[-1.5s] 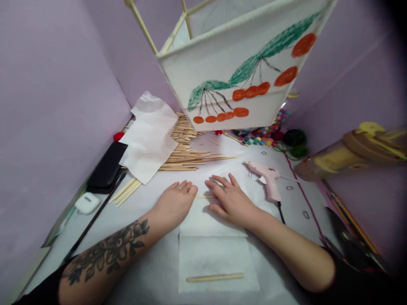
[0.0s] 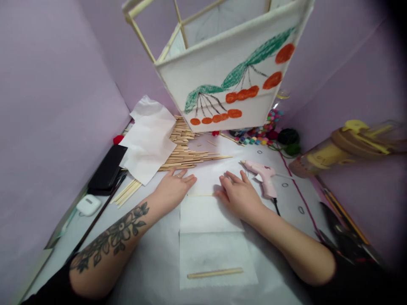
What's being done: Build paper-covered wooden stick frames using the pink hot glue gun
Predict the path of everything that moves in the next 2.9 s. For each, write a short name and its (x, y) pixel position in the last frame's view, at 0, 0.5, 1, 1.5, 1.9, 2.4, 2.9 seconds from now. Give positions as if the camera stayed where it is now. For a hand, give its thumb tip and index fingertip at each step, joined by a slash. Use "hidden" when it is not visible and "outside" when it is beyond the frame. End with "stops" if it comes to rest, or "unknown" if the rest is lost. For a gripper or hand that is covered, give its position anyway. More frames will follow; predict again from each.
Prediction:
left hand: (187, 186)/(198, 181) (187, 189)/(204, 185) (184, 186)/(195, 181) (186, 183)/(191, 185) (191, 178)/(187, 176) (201, 181)/(194, 180) (192, 177)/(186, 175)
right hand: (218, 190)/(220, 181) (215, 193)/(211, 179) (219, 194)/(216, 179) (211, 201)/(205, 190) (223, 177)/(228, 178) (220, 185)/(215, 185) (217, 180)/(214, 184)

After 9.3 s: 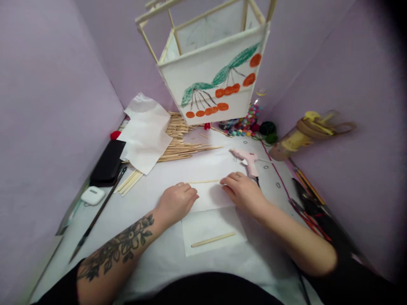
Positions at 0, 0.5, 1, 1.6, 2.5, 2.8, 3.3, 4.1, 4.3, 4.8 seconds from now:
white paper sheet: (211, 212) (210, 202) stops
thin wooden stick: (205, 182) (203, 173) stops
pink hot glue gun: (247, 159) (247, 159) (247, 159) (247, 159) (237, 156) (233, 154) (227, 161) (223, 166) (217, 173) (208, 176)
left hand: (197, 195)/(194, 196) (196, 203)/(197, 192) (195, 194)/(192, 188) (196, 191)/(194, 188) (207, 221)/(212, 194) (152, 165)/(181, 154) (172, 168)/(171, 163) (177, 169)/(177, 170) (185, 183)/(184, 177) (186, 189)/(183, 178)
right hand: (227, 187)/(223, 187) (213, 173)/(212, 173) (217, 174)/(210, 174) (218, 180)/(211, 179) unknown

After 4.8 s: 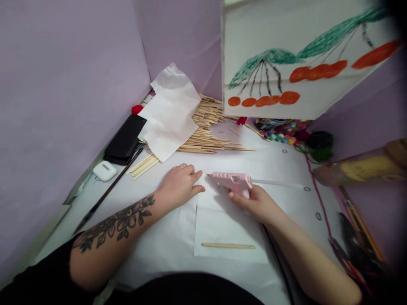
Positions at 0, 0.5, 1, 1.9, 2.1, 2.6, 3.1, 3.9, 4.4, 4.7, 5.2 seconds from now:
pink hot glue gun: (234, 182) (232, 182) (232, 182) (237, 183) (239, 183) (246, 184) (251, 186) (267, 191) (272, 192) (277, 192) (274, 193)
right hand: (228, 193)/(225, 190) (226, 193)/(223, 189) (226, 193)/(224, 191) (231, 194)/(230, 195) (233, 194)/(233, 198) (239, 196)/(238, 197) (244, 198)/(247, 204) (257, 201)/(267, 214) (263, 203)/(274, 216) (266, 202)/(278, 216) (266, 203)/(271, 211)

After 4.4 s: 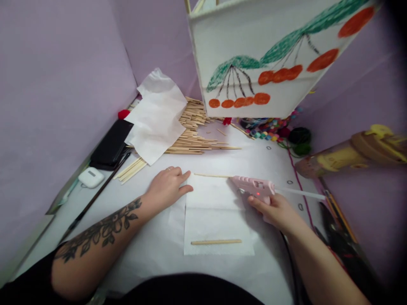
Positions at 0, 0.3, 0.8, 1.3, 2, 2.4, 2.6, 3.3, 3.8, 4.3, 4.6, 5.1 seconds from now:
pink hot glue gun: (256, 187) (261, 187) (258, 188) (275, 177) (268, 175) stops
left hand: (191, 188)/(189, 174) (191, 188)/(189, 173) (190, 187)/(190, 173) (190, 187)/(189, 173) (194, 184)/(197, 177) (193, 182)/(195, 176) (193, 182)/(195, 176) (194, 184)/(197, 174) (194, 186)/(199, 178) (195, 186)/(199, 178) (196, 188)/(199, 178) (197, 185)/(200, 174)
right hand: (248, 198)/(259, 211) (252, 198)/(263, 211) (251, 199)/(257, 206) (277, 175)/(270, 185) (237, 191)/(231, 186) (233, 190)/(225, 188) (233, 189)/(225, 188) (231, 190)/(223, 189) (246, 182)/(241, 177) (235, 189)/(227, 181) stops

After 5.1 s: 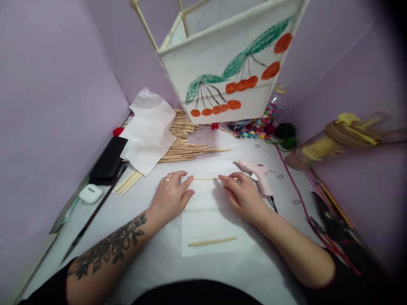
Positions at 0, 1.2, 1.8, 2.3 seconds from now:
left hand: (190, 190)/(193, 179) (195, 194)/(199, 180) (190, 188)/(193, 182) (204, 240)/(212, 217)
right hand: (228, 189)/(218, 180) (223, 191)/(213, 183) (222, 192)/(212, 184) (216, 196)/(207, 182)

